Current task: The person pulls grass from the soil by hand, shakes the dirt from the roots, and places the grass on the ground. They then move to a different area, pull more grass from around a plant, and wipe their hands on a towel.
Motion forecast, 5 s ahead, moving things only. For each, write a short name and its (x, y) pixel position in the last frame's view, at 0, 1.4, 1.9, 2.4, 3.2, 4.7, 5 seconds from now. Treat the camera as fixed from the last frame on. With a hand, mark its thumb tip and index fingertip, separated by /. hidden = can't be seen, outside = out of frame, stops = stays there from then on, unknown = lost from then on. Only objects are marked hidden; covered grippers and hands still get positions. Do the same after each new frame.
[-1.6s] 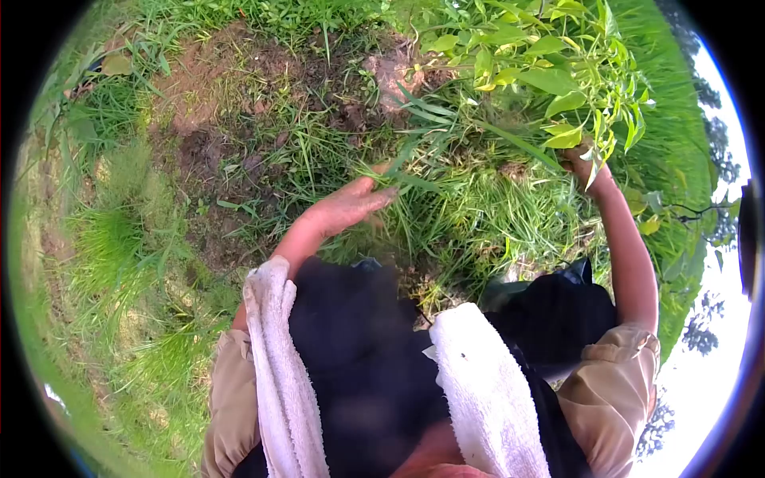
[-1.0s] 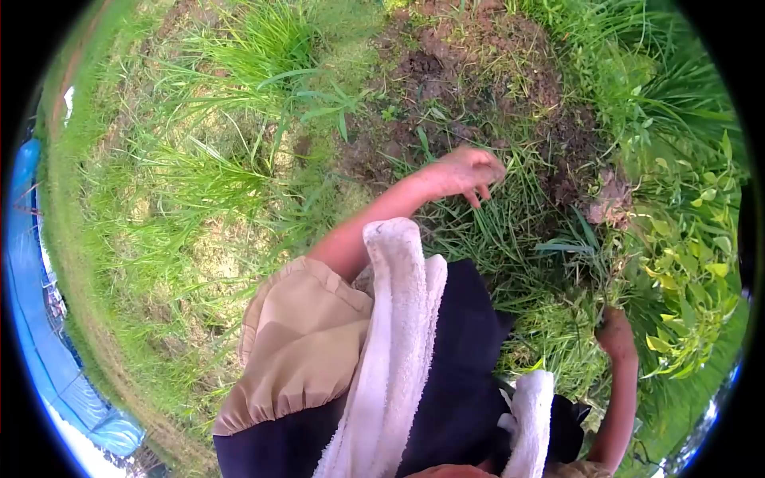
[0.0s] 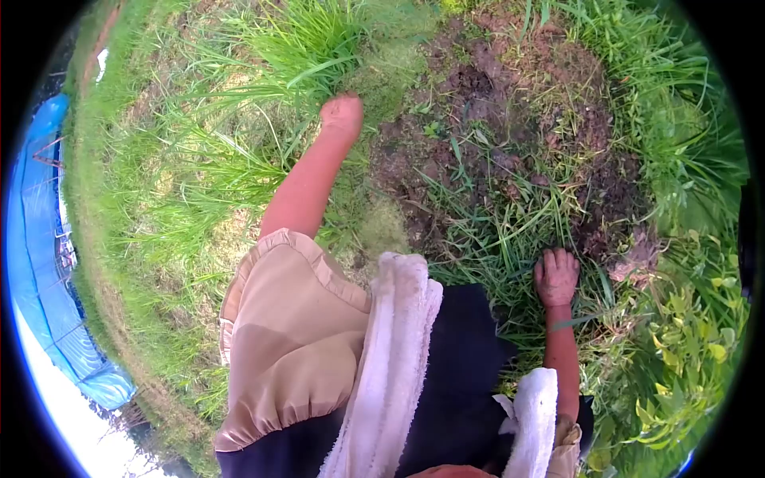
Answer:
small bunch of green grass: hidden hidden (323, 120) (360, 138) (340, 184) (373, 234) (356, 217)
left hand: (347, 106)/(348, 97) (332, 110)/(335, 100) (328, 103)/(322, 107) (378, 138)/(367, 129) (360, 231)/(356, 216) (408, 272)/(408, 259) (392, 251)/(393, 264)

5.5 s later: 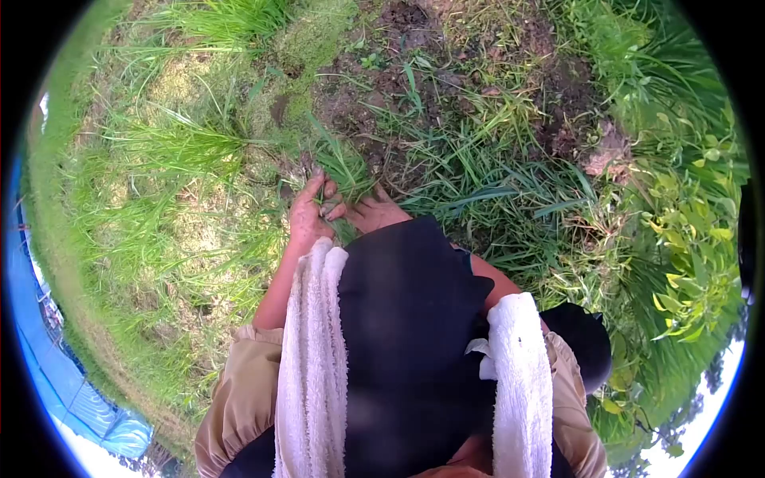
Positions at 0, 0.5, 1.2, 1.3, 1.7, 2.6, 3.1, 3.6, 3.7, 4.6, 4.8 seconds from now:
small bunch of green grass: (341, 171) (340, 174) (609, 213) (623, 217) hidden hidden hidden hidden hidden hidden hidden
left hand: (319, 173)/(322, 178) (312, 163)/(318, 165) (340, 205)/(333, 187) (300, 221)/(290, 204) (280, 234)/(276, 235) (261, 208)/(253, 206) (255, 147)/(248, 134) (262, 160)/(253, 156) (304, 185)/(294, 175) (223, 143)/(213, 138) (214, 125)/(208, 123)
right hand: (361, 226)/(351, 211) (356, 214)/(362, 219) (616, 254)/(619, 215) (624, 254)/(630, 218) (619, 258)/(633, 228) (606, 249)/(608, 231) (594, 249)/(594, 235) (594, 253)/(594, 242) (593, 249)/(593, 238) (588, 246)/(587, 237) (586, 245)/(584, 236)

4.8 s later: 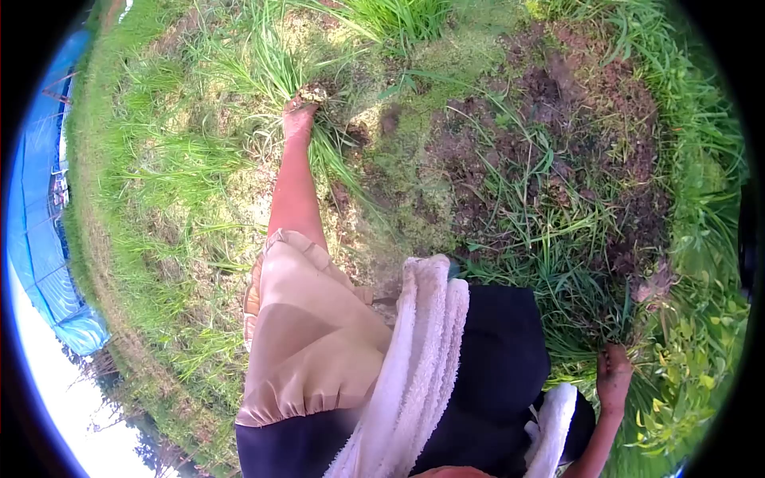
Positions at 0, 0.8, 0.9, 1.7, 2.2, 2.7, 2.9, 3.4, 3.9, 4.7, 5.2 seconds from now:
long grass clump with roots: (306, 108) (266, 132) (265, 124) (387, 237) (537, 201) (571, 213) (567, 209) (565, 204) (565, 200) (640, 386) (654, 388)
left hand: (319, 101)/(311, 96) (315, 121)/(302, 112) (313, 116)/(301, 107) (477, 257)/(476, 227) (447, 256)/(452, 220) (317, 251)/(310, 247) (343, 277)/(340, 274) (294, 269)/(292, 266) (346, 284)/(342, 289) (525, 276)/(537, 240) (603, 309)/(604, 291)
right hand: (607, 355)/(609, 348) (592, 337)/(590, 327) (591, 332)/(589, 322) (472, 241)/(483, 208) (564, 230)/(561, 224) (578, 252)/(585, 246) (574, 250)/(583, 243) (578, 247)/(584, 241) (585, 245)/(589, 241) (573, 272)/(578, 246) (637, 384)/(648, 365)

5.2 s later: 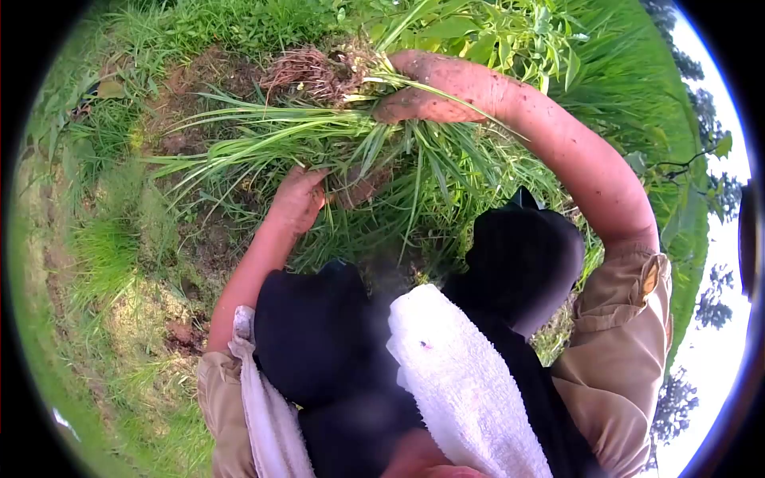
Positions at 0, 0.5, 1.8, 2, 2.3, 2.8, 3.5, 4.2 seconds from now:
long grass clump with roots: (347, 114) (607, 178) hidden hidden hidden hidden hidden hidden
muddy root clod: (356, 185) (416, 164) (324, 102) (280, 67) (257, 64) (267, 67) stops
left hand: (321, 164)/(316, 155) (400, 122)/(414, 122) (294, 117)/(303, 107) (252, 97)/(268, 79) (244, 126)/(249, 124) (159, 197)/(153, 192) (159, 202)/(154, 199) (182, 197)/(157, 193)
right hand: (394, 123)/(371, 107) (589, 206)/(600, 190) (321, 138)/(333, 58) (282, 112)/(253, 23) (280, 79)/(255, 63) (307, 80)/(292, 52) (317, 115)/(313, 106) (245, 112)/(252, 119)

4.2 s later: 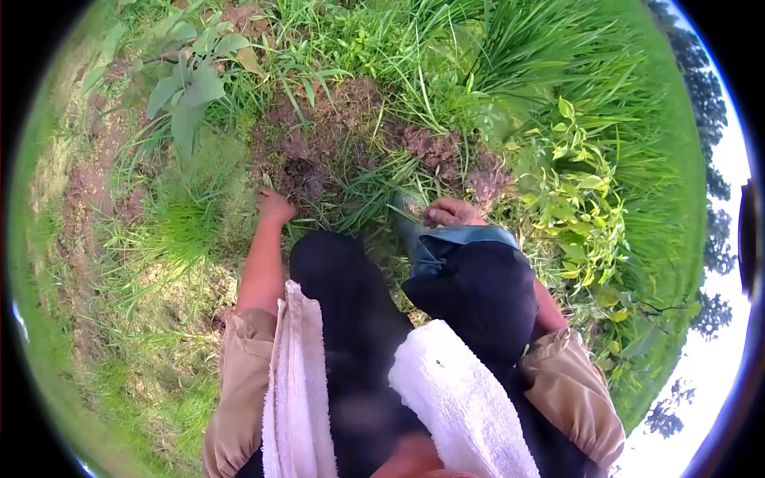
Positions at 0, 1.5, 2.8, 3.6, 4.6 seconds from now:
grass tuft with muddy roots: (424, 102) (429, 95) (420, 142) stops
right hand: (435, 213)/(432, 215) (442, 122)/(442, 120) (466, 119)/(471, 121) (436, 100)/(445, 92) (447, 86)/(450, 89)

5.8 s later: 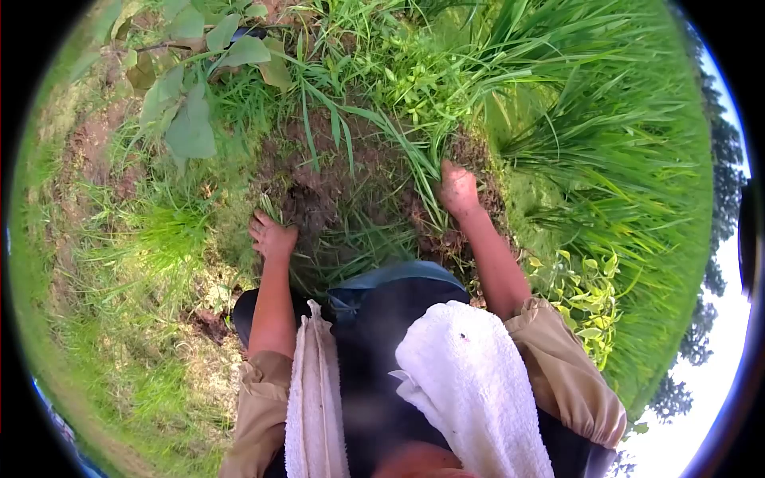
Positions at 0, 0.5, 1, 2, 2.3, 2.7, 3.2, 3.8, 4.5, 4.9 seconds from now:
handful of long grass blades: (424, 155) (430, 130) (369, 194) (387, 241) (412, 188) (383, 173) (375, 188) (397, 143) (404, 137) (389, 171)
right hand: (435, 188)/(441, 177) (451, 153)/(453, 144) (414, 189)/(403, 172) (435, 223)/(423, 214) (459, 195)/(452, 177) (424, 165)/(418, 148) (420, 182)/(407, 164) (433, 138)/(428, 134) (435, 129)/(424, 111) (431, 159)/(426, 155)

